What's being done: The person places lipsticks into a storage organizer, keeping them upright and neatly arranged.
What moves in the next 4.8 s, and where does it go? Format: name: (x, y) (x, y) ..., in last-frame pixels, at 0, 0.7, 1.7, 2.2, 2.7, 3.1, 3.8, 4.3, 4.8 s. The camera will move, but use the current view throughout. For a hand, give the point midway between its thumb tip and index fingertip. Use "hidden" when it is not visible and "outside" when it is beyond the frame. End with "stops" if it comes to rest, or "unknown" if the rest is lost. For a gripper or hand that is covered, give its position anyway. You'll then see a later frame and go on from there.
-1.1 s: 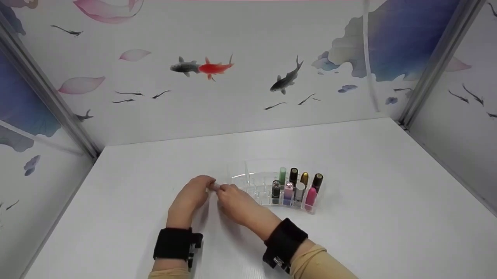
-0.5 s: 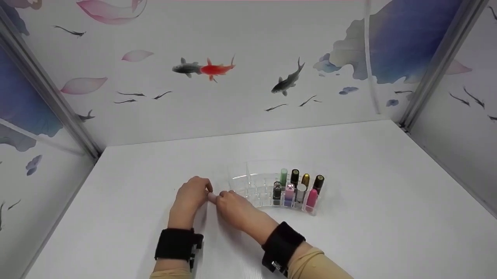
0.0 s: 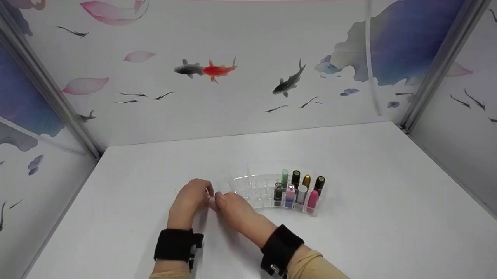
dusty pink lipstick tube: (213, 202) (223, 181) (262, 167) (271, 171) (272, 174) (272, 176) (274, 178) stops
left hand: (213, 199) (227, 172) (259, 160) (268, 166) (271, 170) (271, 172) stops
right hand: (224, 205) (225, 182) (263, 159) (272, 162) (274, 165) (275, 166) (276, 170) stops

